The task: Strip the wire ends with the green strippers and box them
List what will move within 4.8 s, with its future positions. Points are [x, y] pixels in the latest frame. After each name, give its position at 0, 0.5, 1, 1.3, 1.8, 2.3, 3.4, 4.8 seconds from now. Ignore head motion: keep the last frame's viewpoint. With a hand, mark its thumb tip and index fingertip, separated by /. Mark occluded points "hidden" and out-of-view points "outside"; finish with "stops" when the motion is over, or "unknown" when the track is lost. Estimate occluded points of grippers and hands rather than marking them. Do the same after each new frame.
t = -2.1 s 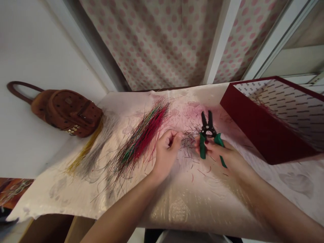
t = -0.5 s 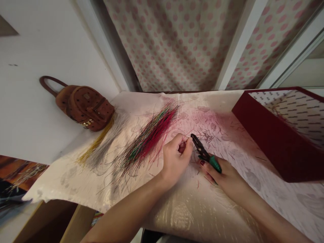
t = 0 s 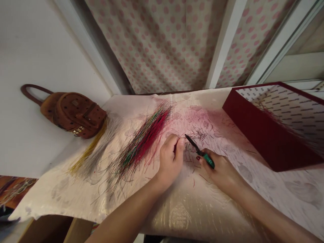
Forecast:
green-handled wire strippers: [200, 152] [202, 152] [244, 128] [208, 145] [216, 138] [232, 132] [228, 133] [197, 152]
thin red wire: [181, 138] [186, 141] [179, 153] [175, 160] [183, 169] [194, 150] [195, 150] [177, 140]
left hand: [183, 140]/[179, 152] [184, 140]/[190, 149] [170, 130]/[169, 147] [171, 129]/[171, 144] [185, 136]/[183, 150] [192, 146]/[192, 155] [195, 148]/[196, 157] [182, 138]/[181, 146]
right hand: [201, 158]/[199, 159] [203, 158]/[203, 160] [229, 134]/[230, 140] [203, 150]/[202, 156] [210, 140]/[202, 139] [223, 137]/[218, 133] [223, 137]/[211, 134] [194, 160]/[191, 162]

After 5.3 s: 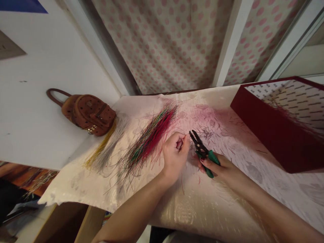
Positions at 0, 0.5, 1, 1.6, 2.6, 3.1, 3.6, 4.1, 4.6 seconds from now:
green-handled wire strippers: [202, 151] [206, 150] [207, 149] [207, 150] [211, 140] [210, 144] stops
thin red wire: [183, 138] [185, 138] [189, 137] [191, 141] [177, 158] [181, 159] [197, 145] [200, 150] [204, 151]
left hand: [187, 137]/[185, 147] [189, 137]/[187, 147] [189, 138]/[186, 150] [190, 138]/[193, 151] [177, 128]/[176, 142] [188, 134]/[184, 147] [198, 144]/[193, 156] [200, 144]/[201, 155] [203, 147]/[202, 159]
right hand: [200, 158]/[197, 162] [202, 157]/[207, 165] [208, 155]/[207, 156] [209, 156]/[209, 159] [212, 148]/[216, 142] [204, 150]/[201, 152] [212, 141]/[213, 148] [206, 148]/[206, 153] [212, 150]/[207, 151]

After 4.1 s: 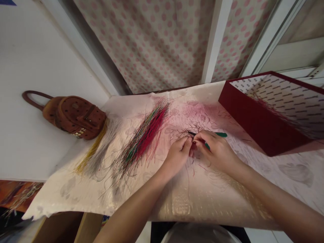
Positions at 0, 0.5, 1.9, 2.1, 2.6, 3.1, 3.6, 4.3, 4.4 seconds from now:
left hand: [192, 137]/[194, 149] [195, 140]/[195, 152] [193, 146]/[196, 156] [194, 147]/[197, 156] [198, 148]/[199, 152] [197, 144]/[199, 151] [196, 141]/[194, 151] [195, 145]/[195, 153] [194, 145]/[195, 152]

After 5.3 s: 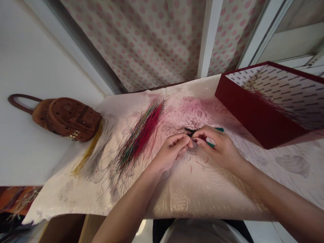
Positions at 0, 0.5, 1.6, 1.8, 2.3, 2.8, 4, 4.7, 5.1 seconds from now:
thin red wire: [190, 139] [192, 140] [193, 141] [192, 141] [190, 141] [192, 141] [189, 142] [190, 139] [196, 143]
left hand: [192, 136]/[190, 148] [194, 141]/[192, 150] [195, 142]/[192, 152] [193, 140]/[190, 151] [191, 139]/[188, 150] [192, 142]/[189, 152] [192, 140]/[189, 152] [189, 135]/[189, 148] [196, 140]/[196, 156]
right hand: [197, 139]/[195, 141] [195, 140]/[197, 145] [194, 140]/[201, 146] [195, 138]/[197, 143] [196, 141]/[194, 140] [195, 141]/[197, 144] [196, 142]/[191, 144] [193, 138]/[186, 131] [201, 130]/[195, 133]

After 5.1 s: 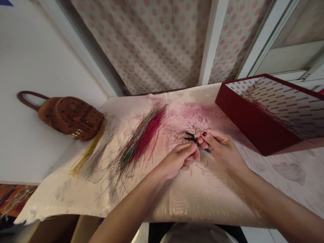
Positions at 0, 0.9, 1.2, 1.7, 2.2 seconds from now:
thin red wire: [197, 146] [202, 162] [204, 172] stops
left hand: [198, 143]/[196, 159] [195, 140]/[196, 142] [193, 140]/[195, 139] [191, 138]/[191, 139] [188, 137]/[186, 141]
right hand: [202, 134]/[197, 137] [197, 146]/[199, 156] [192, 150]/[197, 163] stops

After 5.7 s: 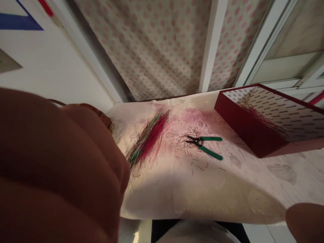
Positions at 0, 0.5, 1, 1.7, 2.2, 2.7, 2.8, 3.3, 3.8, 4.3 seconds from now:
green-handled wire strippers: [200, 142] [200, 142] [200, 142] [200, 140] [194, 130] [209, 124] [218, 119] [223, 116] [218, 119] [217, 119]

